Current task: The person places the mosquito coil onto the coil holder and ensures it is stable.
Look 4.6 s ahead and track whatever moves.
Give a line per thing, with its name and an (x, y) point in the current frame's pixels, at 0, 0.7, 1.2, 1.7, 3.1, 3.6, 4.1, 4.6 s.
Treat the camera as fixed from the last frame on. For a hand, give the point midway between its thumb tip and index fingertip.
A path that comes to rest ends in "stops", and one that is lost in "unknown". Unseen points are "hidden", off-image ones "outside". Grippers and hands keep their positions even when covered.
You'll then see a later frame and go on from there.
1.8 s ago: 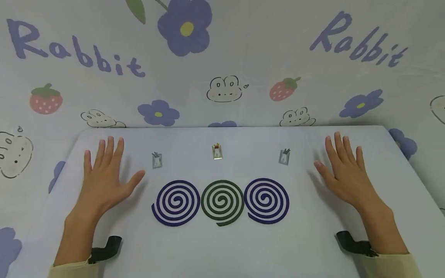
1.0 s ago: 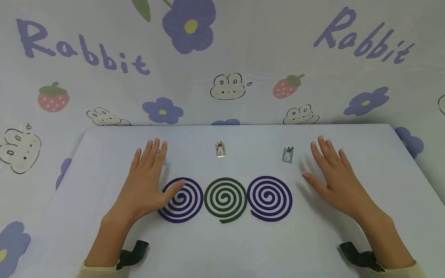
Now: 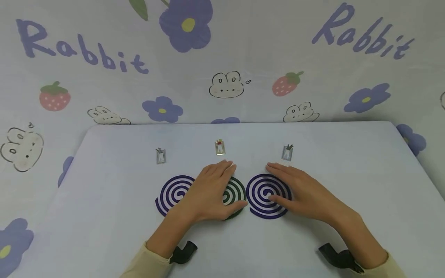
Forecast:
purple mosquito coil: (268, 196) (268, 196) (270, 195) (270, 194) (270, 187) (267, 178) (265, 171) (264, 164)
left hand: (243, 179) (258, 191) (260, 192) (258, 190) (262, 184) (261, 175) (258, 169) (256, 162)
right hand: (268, 179) (270, 190) (272, 190) (272, 191) (274, 182) (273, 174) (272, 171) (270, 163)

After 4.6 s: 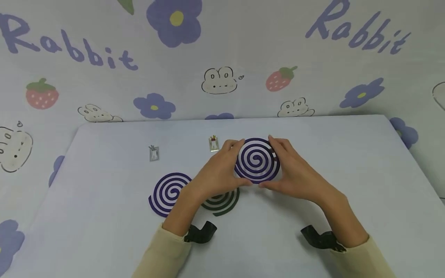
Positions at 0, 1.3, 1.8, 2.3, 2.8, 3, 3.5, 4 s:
purple mosquito coil: (257, 161) (274, 138) (277, 133) (279, 132) (286, 136) (286, 135) (284, 134) (285, 138)
left hand: (250, 159) (265, 137) (266, 131) (268, 126) (274, 127) (274, 126) (273, 126) (273, 130)
right hand: (264, 160) (280, 140) (285, 135) (286, 134) (289, 132) (291, 128) (290, 124) (289, 130)

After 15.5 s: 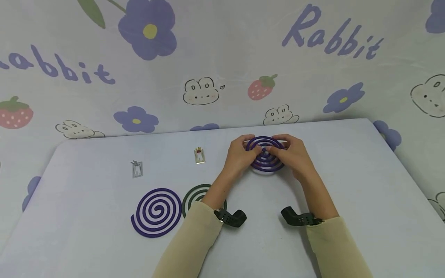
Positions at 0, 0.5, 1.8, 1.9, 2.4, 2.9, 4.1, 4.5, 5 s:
left hand: (259, 142) (258, 139) (259, 142) (259, 142) (257, 140) (253, 137) (213, 170) (201, 177) (196, 187)
right hand: (269, 142) (273, 139) (269, 142) (269, 142) (274, 139) (274, 135) (245, 145) (230, 163) (217, 184)

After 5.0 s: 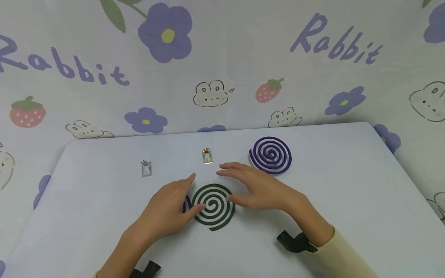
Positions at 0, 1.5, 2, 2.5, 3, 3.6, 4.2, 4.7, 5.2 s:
green mosquito coil: (213, 206) (213, 206) (213, 204) (214, 204) (215, 204) (213, 200) (211, 185) (209, 169) (204, 158)
left hand: (205, 185) (212, 202) (210, 201) (210, 202) (211, 201) (210, 197) (207, 184) (205, 169) (201, 159)
right hand: (226, 182) (228, 199) (226, 197) (226, 197) (226, 196) (224, 192) (223, 180) (222, 167) (215, 153)

